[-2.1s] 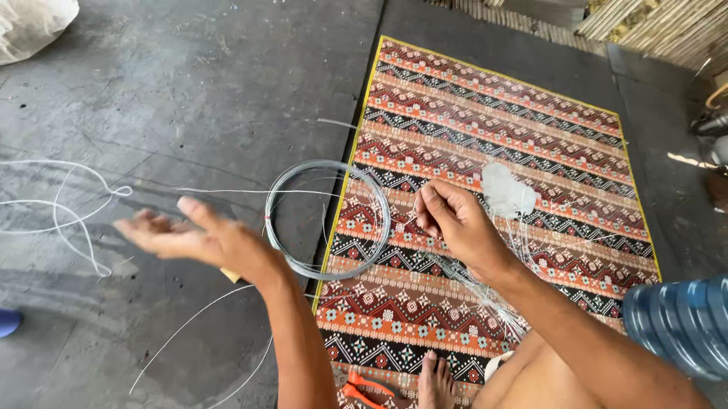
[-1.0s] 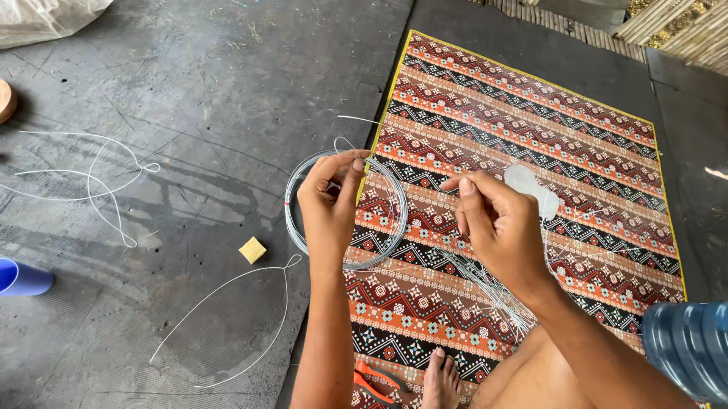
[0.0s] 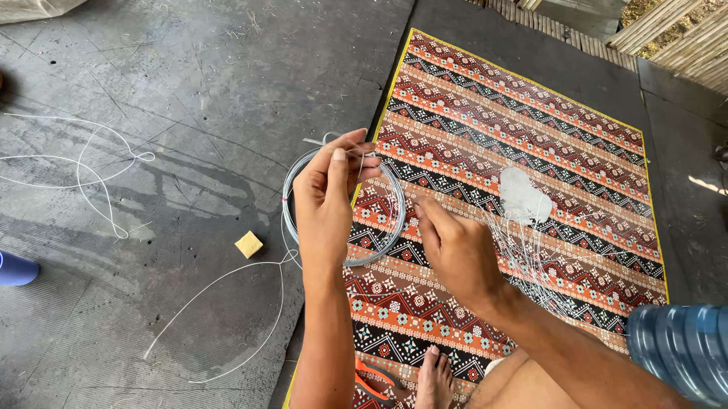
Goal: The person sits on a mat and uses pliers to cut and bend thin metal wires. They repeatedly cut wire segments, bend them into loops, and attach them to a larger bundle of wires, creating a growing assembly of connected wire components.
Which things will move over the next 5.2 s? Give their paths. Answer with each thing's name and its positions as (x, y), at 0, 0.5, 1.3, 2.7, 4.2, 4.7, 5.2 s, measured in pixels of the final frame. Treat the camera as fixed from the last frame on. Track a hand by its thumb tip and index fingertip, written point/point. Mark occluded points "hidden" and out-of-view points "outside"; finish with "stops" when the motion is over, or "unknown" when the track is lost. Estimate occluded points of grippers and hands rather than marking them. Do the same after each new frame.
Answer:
thin silver looped wire piece: (370, 161) (381, 181) (430, 211) (429, 203) (420, 195) (420, 190) (421, 187)
left hand: (341, 151)/(363, 135) (371, 162)/(383, 159) (427, 234)/(432, 233) (425, 220)/(423, 213) (420, 210)/(419, 202) (416, 199)/(418, 192) (421, 193)/(424, 185)
right hand: (418, 214)/(415, 204) (414, 221)/(409, 208) (437, 205)/(431, 187) (447, 193)/(436, 171) (434, 193)/(438, 179) (436, 195)/(437, 188) (425, 200)/(425, 193)

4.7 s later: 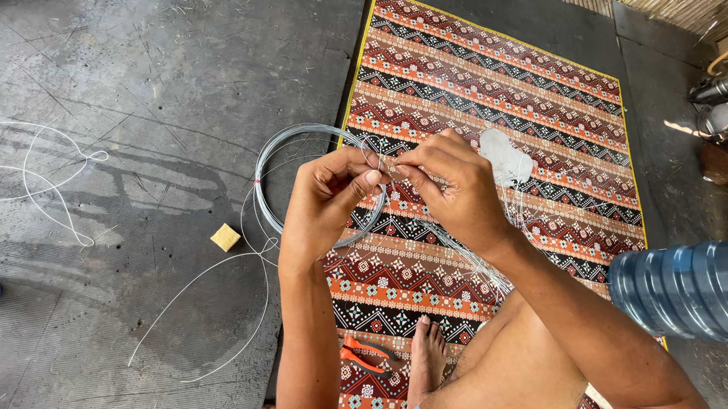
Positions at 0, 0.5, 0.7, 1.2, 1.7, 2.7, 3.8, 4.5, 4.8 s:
thin silver looped wire piece: (384, 167) (386, 163) (386, 162) (388, 165) (386, 169) (405, 206) (395, 238) (401, 216) (410, 197)
left hand: (380, 176)/(382, 169) (386, 170)/(388, 161) (387, 167)/(388, 158) (387, 168)/(385, 167) (387, 168)/(382, 168) (404, 211)/(387, 186) (393, 248)/(398, 200) (386, 254)/(388, 260) (403, 204)/(408, 187)
right hand: (402, 170)/(402, 163) (392, 176)/(391, 168) (396, 178)/(391, 168) (395, 183)/(391, 180) (394, 189)/(391, 179) (404, 204)/(412, 201) (401, 249)/(405, 254) (420, 218)/(417, 220) (429, 203)/(428, 207)

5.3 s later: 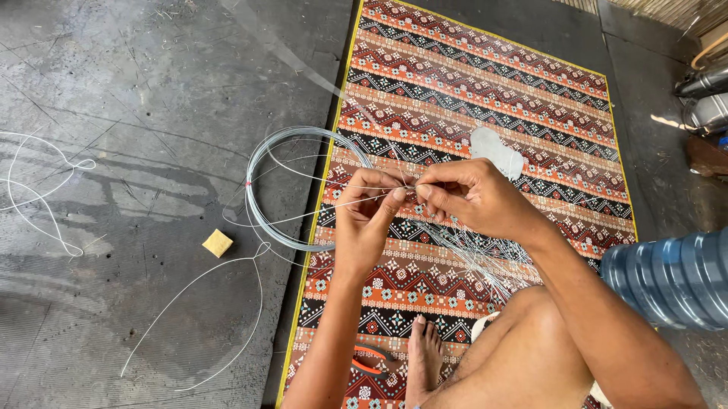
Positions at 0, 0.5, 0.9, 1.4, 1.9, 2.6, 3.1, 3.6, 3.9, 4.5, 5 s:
left hand: (401, 191)/(396, 186) (398, 192)/(390, 190) (396, 196)/(388, 193) (387, 193)/(382, 191) (388, 198)/(384, 196) (389, 196)/(387, 197) (395, 199)/(392, 186) (406, 203)/(400, 194) (405, 194)/(398, 191) (411, 201)/(391, 198) (407, 199)/(406, 196)
right hand: (421, 194)/(418, 200) (420, 196)/(419, 202) (422, 199)/(416, 205) (420, 196)/(412, 205) (413, 204)/(407, 208) (417, 210)/(415, 219) (425, 207)/(425, 220) (429, 204)/(431, 219) (426, 198)/(433, 217) (426, 204)/(428, 220) (425, 209)/(425, 224)

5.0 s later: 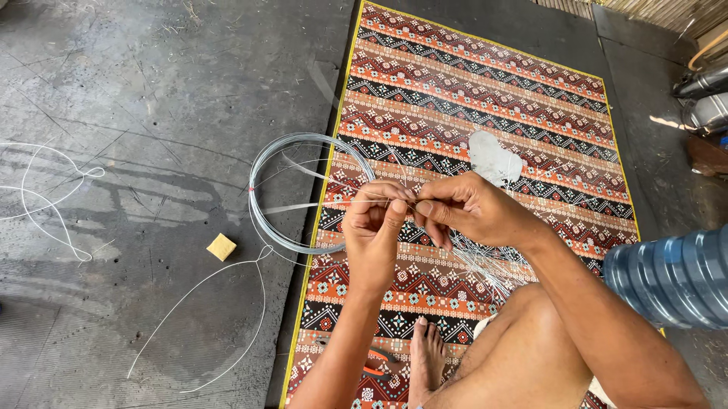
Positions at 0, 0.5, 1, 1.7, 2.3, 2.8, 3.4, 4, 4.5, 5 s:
thin silver looped wire piece: (409, 202) (408, 203) (411, 208) (411, 200) (408, 200) (410, 216) (413, 225) (422, 207) stops
left hand: (403, 201)/(402, 198) (400, 199)/(398, 197) (409, 208)/(402, 209) (410, 197)/(396, 186) (400, 194)/(400, 174) (406, 216)/(399, 214) (420, 224)/(413, 211) (418, 209)/(415, 209) (416, 205)/(415, 212) (414, 204)/(415, 231)
right hand: (421, 210)/(422, 226) (422, 212)/(419, 225) (422, 217)/(418, 231) (422, 216)/(424, 229) (423, 209)/(428, 224) (423, 220)/(429, 239) (431, 232)/(437, 251) (434, 216)/(436, 235) (429, 215)/(430, 229) (429, 218)/(427, 222)

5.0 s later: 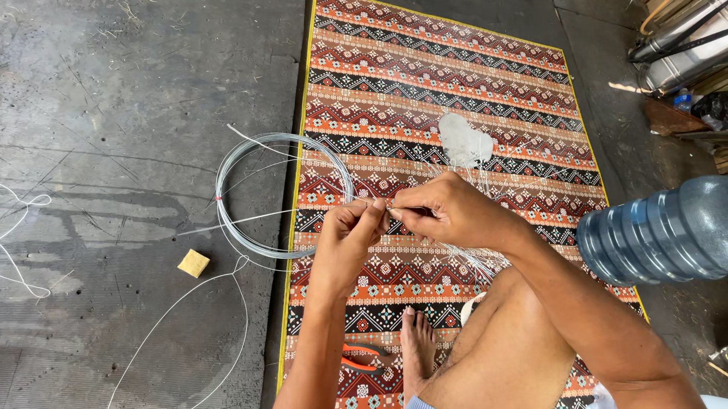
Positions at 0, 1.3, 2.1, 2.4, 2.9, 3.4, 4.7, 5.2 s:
thin silver looped wire piece: (387, 206) (377, 206) (372, 209) (371, 195) (363, 185) (358, 186) (360, 212) (364, 203)
left hand: (383, 202)/(387, 230) (376, 199)/(366, 210) (375, 201)/(373, 202) (369, 189)/(367, 194) (358, 186)/(355, 197) (360, 192)/(350, 182) (368, 209)/(363, 210) (365, 199)/(362, 202)
right hand: (398, 216)/(397, 220) (387, 214)/(385, 212) (382, 214)/(385, 227) (379, 203)/(379, 213) (372, 191)/(380, 195) (372, 191)/(373, 212) (377, 217)/(378, 238) (375, 211)/(374, 231)

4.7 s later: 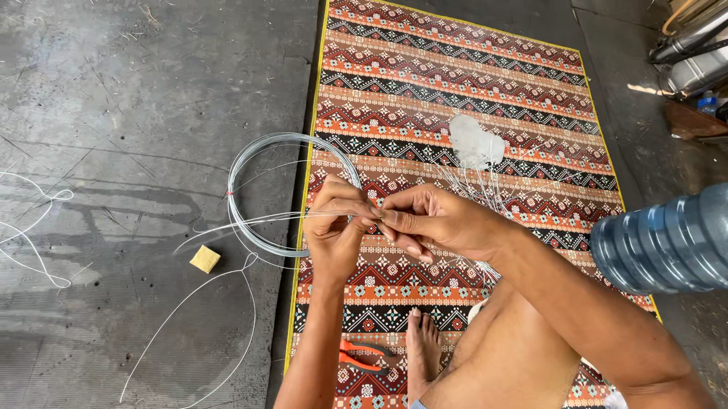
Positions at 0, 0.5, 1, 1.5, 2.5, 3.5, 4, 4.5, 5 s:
thin silver looped wire piece: (371, 215) (374, 206) (385, 201) (382, 207) (375, 192) (383, 196) (384, 222) (361, 287) hidden
left hand: (378, 212)/(373, 213) (376, 202)/(373, 205) (381, 200)/(377, 200) (379, 203)/(358, 187) (369, 190)/(368, 182) (381, 191)/(379, 185) (376, 228)/(378, 219) (380, 280)/(377, 279) (375, 349)/(373, 326)
right hand: (387, 220)/(388, 240) (385, 215)/(384, 234) (390, 208)/(393, 230) (388, 210)/(392, 231) (384, 196)/(384, 206) (390, 202)/(394, 214) (396, 226)/(404, 249) (398, 285)/(412, 305) (401, 308)/(395, 307)

